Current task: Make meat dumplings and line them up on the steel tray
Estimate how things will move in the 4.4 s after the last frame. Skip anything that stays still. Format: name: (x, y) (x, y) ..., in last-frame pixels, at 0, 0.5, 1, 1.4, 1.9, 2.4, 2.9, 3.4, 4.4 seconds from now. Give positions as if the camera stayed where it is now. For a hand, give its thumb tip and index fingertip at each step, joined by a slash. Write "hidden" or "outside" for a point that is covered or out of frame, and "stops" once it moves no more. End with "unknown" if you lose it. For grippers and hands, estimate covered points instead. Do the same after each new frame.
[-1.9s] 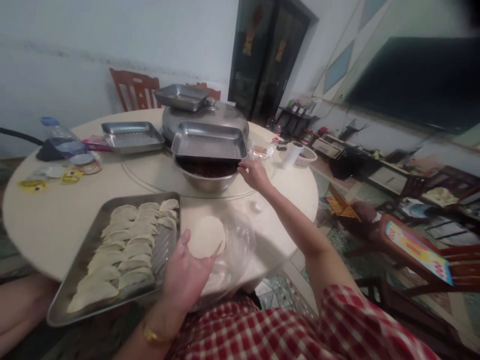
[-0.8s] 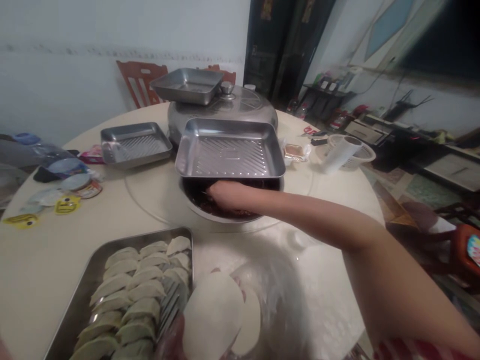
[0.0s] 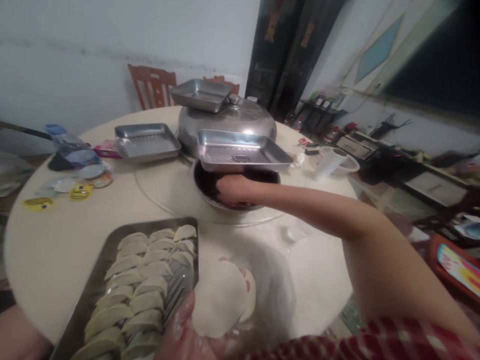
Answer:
round dumpling wrapper: hidden (226, 307) (231, 324) (230, 336) (240, 332) (239, 327) (233, 324) stops
metal spoon: hidden hidden hidden hidden hidden hidden (273, 192) (262, 189) (264, 197)
right hand: (218, 200)/(221, 199) (258, 187)/(255, 188) (255, 180)/(254, 183) (243, 184)/(241, 187) (273, 188)/(272, 193) (270, 183)/(267, 188) (272, 176)/(271, 187) (285, 172)/(284, 182) (267, 189)/(265, 195)

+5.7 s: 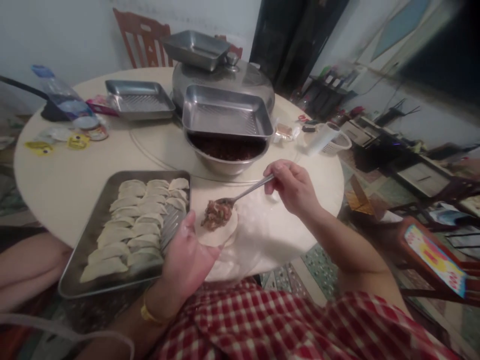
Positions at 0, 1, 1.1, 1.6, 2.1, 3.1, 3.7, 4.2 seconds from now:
round dumpling wrapper: (217, 222) (216, 236) (216, 235) (226, 236) (228, 235) (216, 238) (218, 244) (216, 255)
metal spoon: (246, 191) (232, 231) (235, 227) (247, 214) (248, 212) (253, 158) hidden hidden
left hand: (199, 213)/(215, 198) (227, 226)/(220, 227) (229, 227)/(223, 226) (239, 238)/(235, 235) (243, 239)/(236, 235) (212, 228)/(222, 224) (207, 222)/(224, 217) (201, 227)/(226, 228)
right hand: (273, 158)/(266, 175) (272, 235)/(256, 238) (277, 226)/(262, 227) (279, 193)/(270, 203) (268, 194)/(265, 201) (255, 154)/(252, 156) (240, 240)/(231, 234) (216, 268)/(211, 254)

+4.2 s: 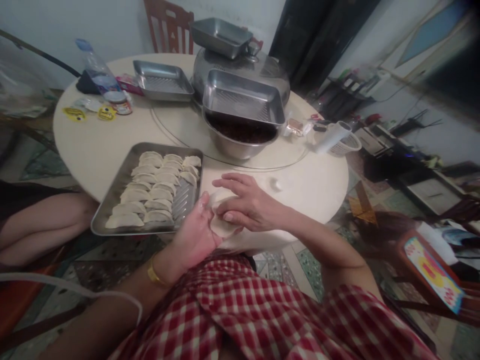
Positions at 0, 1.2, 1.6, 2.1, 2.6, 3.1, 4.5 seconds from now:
left hand: (212, 192)/(234, 193) (218, 199)/(235, 196) (216, 197)/(231, 194) (219, 197)/(235, 189) (221, 197)/(237, 192) (223, 199)/(237, 190) (210, 196)/(236, 193)
right hand: (224, 220)/(218, 214) (237, 208)/(231, 211) (244, 218)/(227, 211) (247, 218)/(235, 220) (270, 204)/(252, 197) (291, 175)/(290, 169) (240, 213)/(219, 193)

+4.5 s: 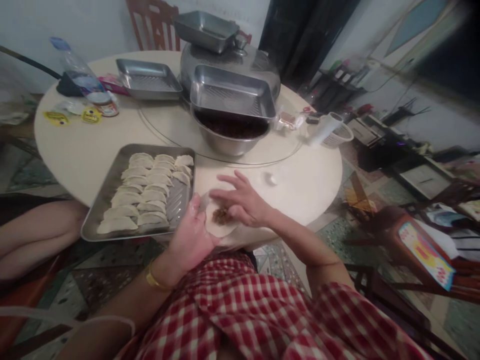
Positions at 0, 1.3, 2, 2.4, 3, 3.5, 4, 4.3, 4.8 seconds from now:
round dumpling wrapper: (221, 216) (219, 208) (210, 195) (216, 194) (217, 196) (219, 195) (215, 194) (217, 196) (218, 197)
left hand: (202, 195)/(229, 190) (198, 187)/(229, 182) (183, 178)/(217, 173) (188, 181)/(222, 173) (187, 178)/(219, 171) (190, 178)/(219, 170) (186, 180)/(220, 175) (189, 177)/(221, 175) (191, 177)/(223, 173)
right hand: (233, 209)/(211, 191) (244, 210)/(229, 188) (227, 244)/(212, 223) (217, 253)/(203, 228) (281, 173)/(284, 160) (282, 179)/(279, 164) (209, 247)/(199, 221) (225, 247)/(214, 224) (229, 242)/(219, 226)

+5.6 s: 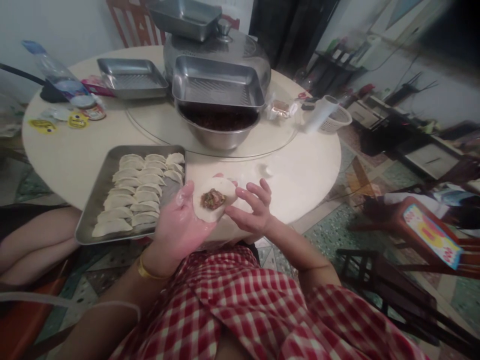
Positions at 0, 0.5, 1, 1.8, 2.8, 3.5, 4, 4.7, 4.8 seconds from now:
round dumpling wrapper: (214, 199) (209, 192) (216, 201) (219, 214) (224, 207) (217, 204) (210, 206) stops
left hand: (195, 180)/(218, 172) (177, 175)/(209, 166) (208, 188)/(229, 176) (217, 202)/(228, 180) (223, 200)/(223, 198) (220, 195)/(231, 192) (207, 188)/(216, 178) (201, 209)/(197, 207) (199, 213)/(195, 211)
right hand: (229, 213)/(223, 213) (221, 218)/(216, 213) (226, 211)/(223, 212) (230, 218)/(226, 218) (220, 215)/(219, 215) (223, 195)/(220, 193) (218, 199)/(211, 199) (221, 200)/(215, 201) (220, 201)/(214, 202)

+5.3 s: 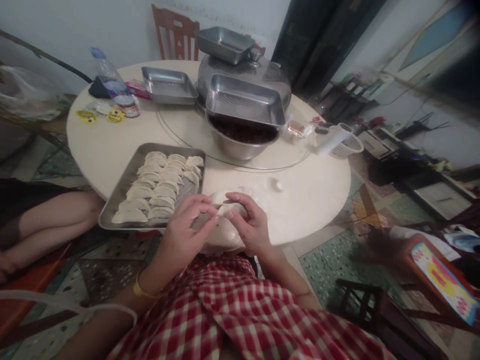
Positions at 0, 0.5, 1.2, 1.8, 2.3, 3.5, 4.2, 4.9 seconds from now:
round dumpling wrapper: (227, 211) (228, 215) (226, 218) (226, 218) (220, 217) (217, 218) stops
left hand: (214, 216)/(215, 217) (206, 219)/(216, 214) (215, 216)/(219, 220) (215, 217)/(219, 221) (210, 217)/(212, 214) (208, 218)/(211, 219) (205, 219)/(212, 220) (203, 220)/(204, 216)
right hand: (226, 214)/(226, 198) (227, 216)/(225, 212) (222, 220)/(218, 216) (222, 220)/(221, 217) (225, 215)/(219, 214) (221, 219)/(214, 218) (215, 221)/(207, 215) (218, 218)/(212, 216)

